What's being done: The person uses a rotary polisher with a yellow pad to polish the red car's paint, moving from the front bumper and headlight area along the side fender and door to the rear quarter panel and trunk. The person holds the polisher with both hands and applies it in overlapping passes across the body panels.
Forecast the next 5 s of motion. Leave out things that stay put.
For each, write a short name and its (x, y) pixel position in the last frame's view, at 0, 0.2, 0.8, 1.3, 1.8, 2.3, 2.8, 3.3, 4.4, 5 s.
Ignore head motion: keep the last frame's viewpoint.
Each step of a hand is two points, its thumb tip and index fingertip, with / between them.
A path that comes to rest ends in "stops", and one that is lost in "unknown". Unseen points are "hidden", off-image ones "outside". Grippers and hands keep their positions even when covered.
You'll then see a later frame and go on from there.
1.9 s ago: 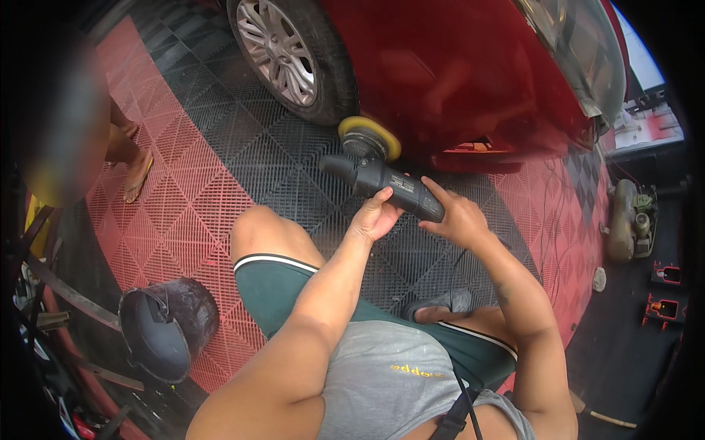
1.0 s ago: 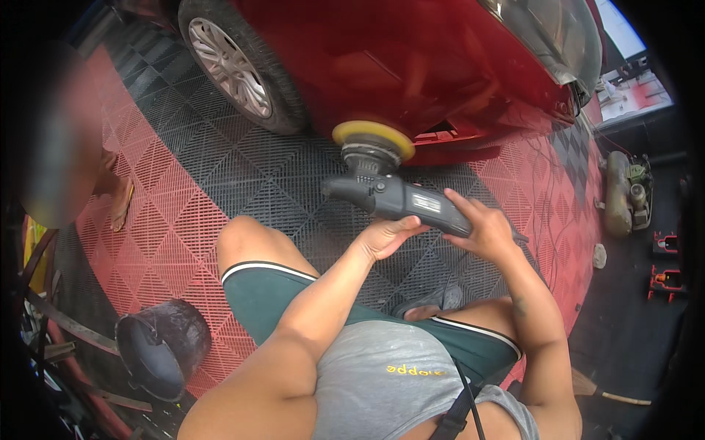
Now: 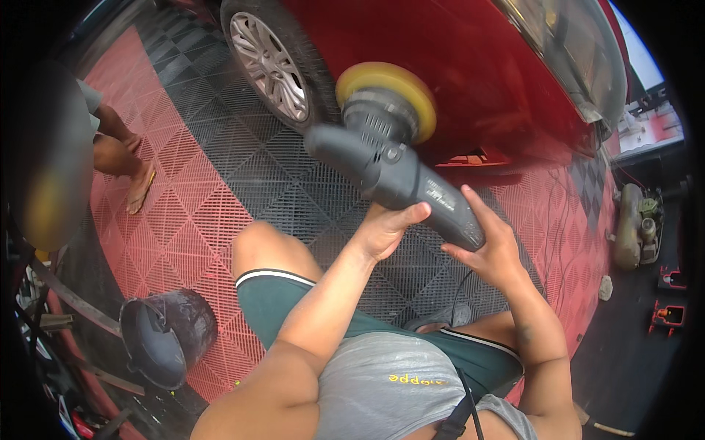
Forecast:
black rotary polisher with yellow pad: (388, 165) (378, 136) (408, 147) (362, 75) (337, 12) outside outside hidden hidden hidden
left hand: (428, 208)/(429, 179) (416, 185)/(408, 144) (450, 208)/(445, 167) (409, 123)/(419, 102) (386, 64)/(398, 46) (625, 103)/(552, 65) unknown
right hand: (446, 250)/(466, 183) (425, 240)/(456, 168) (433, 258)/(471, 189) (399, 222)/(454, 135) (419, 225)/(474, 90) (594, 334)/(583, 145) outside outside unknown

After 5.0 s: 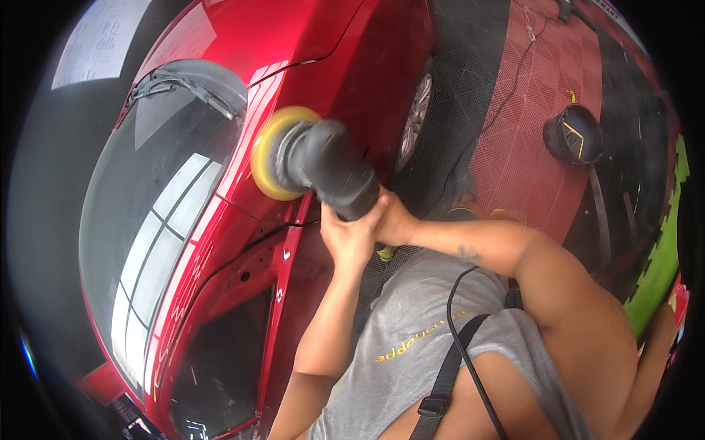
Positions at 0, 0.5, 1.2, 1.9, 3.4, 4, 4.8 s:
black rotary polisher with yellow pad: (325, 167) (354, 150) (381, 154) (388, 164) (400, 147) (374, 244) (446, 75)
left hand: (383, 198)/(352, 186) (391, 242)/(347, 210) (403, 236)/(378, 213) (402, 242)/(379, 216) (415, 236)/(391, 209) (380, 307)/(360, 283) (464, 150)/(440, 134)
right hand: (350, 229)/(349, 181) (361, 213)/(363, 170) (399, 162)/(375, 166) (384, 166)/(378, 154) (400, 147)/(391, 143) (374, 268)/(372, 238) (452, 60)/(444, 65)

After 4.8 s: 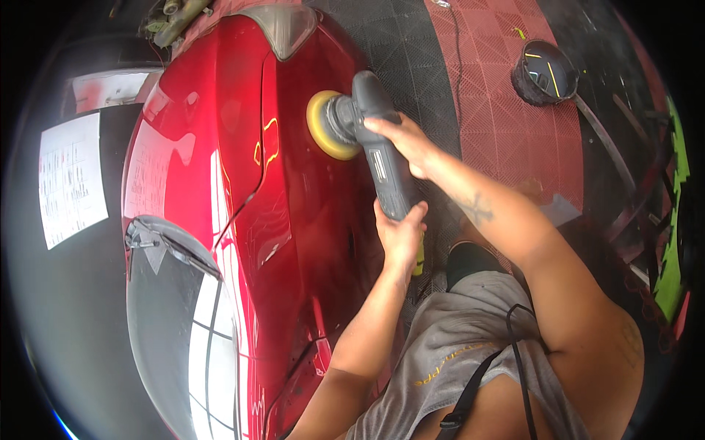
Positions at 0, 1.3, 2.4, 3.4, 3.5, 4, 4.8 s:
black rotary polisher with yellow pad: (372, 134) (354, 178) (365, 89) (413, 199) (413, 211) (412, 208) (400, 120)
left hand: (424, 201)/(398, 192) (420, 251)/(388, 239) (427, 157)/(393, 154) (445, 259)/(410, 246) (444, 267)/(409, 254) (441, 268)/(408, 254) (448, 175)/(408, 171)
right hand: (366, 121)/(366, 122) (351, 187)/(363, 161) (363, 73)/(367, 79) (424, 201)/(404, 203) (424, 209)/(405, 212) (422, 209)/(407, 209) (404, 111)/(391, 115)

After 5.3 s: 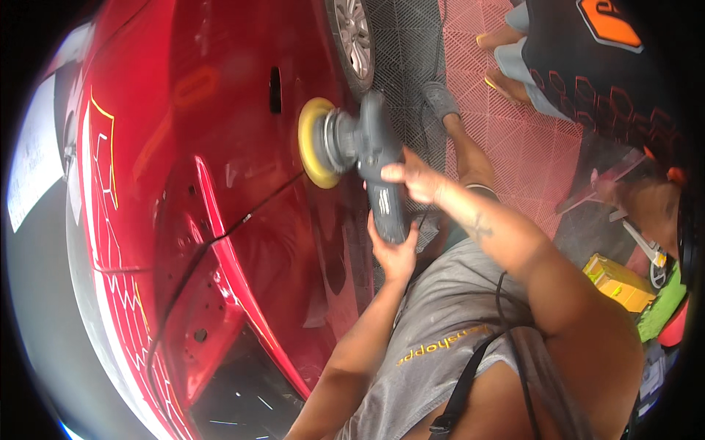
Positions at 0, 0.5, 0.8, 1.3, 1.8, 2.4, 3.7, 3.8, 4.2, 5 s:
black rotary polisher with yellow pad: (372, 156) (374, 173) (380, 171) (379, 185) (264, 280) (266, 436) (221, 331) (216, 355) (226, 422) outside
left hand: (415, 228)/(373, 214) (400, 238)/(365, 221) (400, 223)/(371, 209) (413, 251)/(374, 231) (379, 313)/(325, 289) (344, 423)/(325, 405) (350, 385)/(317, 341) (313, 409)/(296, 366) outside/(229, 415) outside
right hand: (383, 179)/(366, 153) (383, 186)/(365, 175) (388, 163)/(374, 171) (394, 178)/(374, 181) (274, 322)/(261, 273) outside/(258, 439) (402, 359)/(388, 348) (403, 373)/(382, 361) (382, 426)/(347, 395) outside/(372, 416)

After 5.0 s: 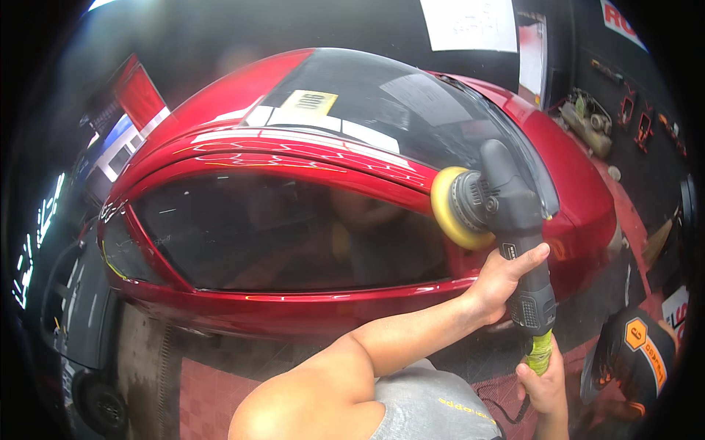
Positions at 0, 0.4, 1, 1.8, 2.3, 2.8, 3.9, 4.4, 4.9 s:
black rotary polisher with yellow pad: (509, 225) (345, 174) (213, 208) (430, 232) (198, 221) (346, 239) (473, 243) (325, 211) (232, 201)
left hand: (543, 242)/(539, 248) (349, 176)/(392, 187) (197, 215)/(236, 190) (429, 290)/(440, 271) (194, 246)/(222, 215) (343, 291)/(372, 273) (481, 251)/(486, 256) (339, 230)/(346, 186) (229, 197)/(268, 190)
right hand: (518, 364)/(532, 327) (409, 353)/(435, 297) (262, 327)/(279, 284) (396, 347)/(408, 338) (245, 324)/(271, 267) (337, 350)/(382, 318) (430, 322)/(470, 300) (314, 305)/(357, 269) (259, 297)/(285, 248)

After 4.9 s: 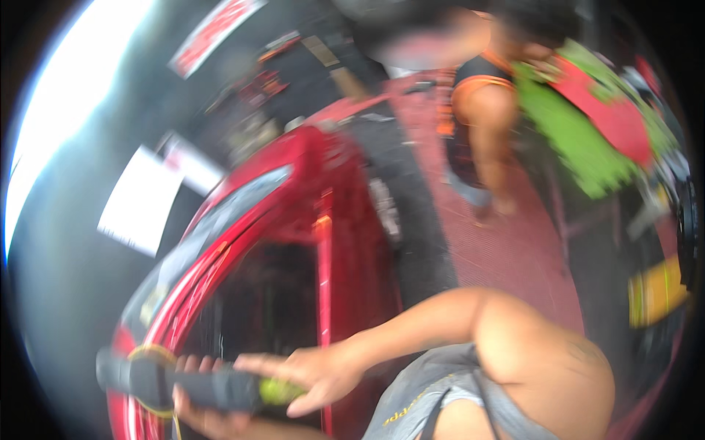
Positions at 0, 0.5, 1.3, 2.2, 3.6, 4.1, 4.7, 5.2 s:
black rotary polisher with yellow pad: (182, 385) (249, 231) (142, 325) (161, 361) hidden (210, 377) (180, 420) hidden
left hand: (179, 390)/(189, 358) (263, 215)/(274, 218) (119, 300)/(133, 276) (173, 359)/(180, 336) unknown
right hand: (292, 406)/(239, 354) (329, 268)/(319, 239) (243, 277)/(210, 250) (326, 370)/(255, 313) outside (359, 430)/(320, 366) (340, 431)/(275, 376) outside

